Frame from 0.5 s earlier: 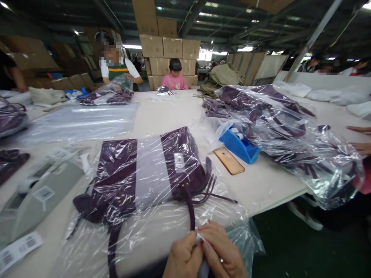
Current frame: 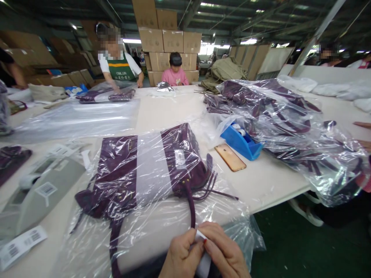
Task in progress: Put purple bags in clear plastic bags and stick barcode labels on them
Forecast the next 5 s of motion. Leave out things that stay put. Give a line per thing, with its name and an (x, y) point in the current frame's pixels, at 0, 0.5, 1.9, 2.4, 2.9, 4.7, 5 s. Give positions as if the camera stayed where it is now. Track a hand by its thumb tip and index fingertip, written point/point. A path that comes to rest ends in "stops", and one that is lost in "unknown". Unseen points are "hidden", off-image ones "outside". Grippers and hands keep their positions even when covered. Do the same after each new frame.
white barcode label: (201, 238) (203, 239) (228, 256) (159, 245) (129, 259) hidden (119, 186)
right hand: (206, 244)/(195, 236) (203, 244)/(194, 230) (237, 258)/(236, 215) (182, 242)/(173, 211) (169, 253)/(162, 218) unknown

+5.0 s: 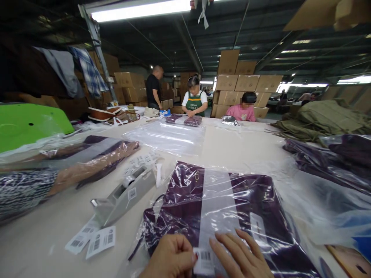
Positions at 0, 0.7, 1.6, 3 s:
white barcode label: (203, 261) (198, 175) (197, 175) (198, 180)
left hand: (200, 251)/(190, 256) (195, 172)/(193, 176) (195, 173)/(191, 175) (170, 241)/(172, 215)
right hand: (218, 264)/(210, 244) (217, 227)/(217, 213) (217, 226)/(218, 213) outside

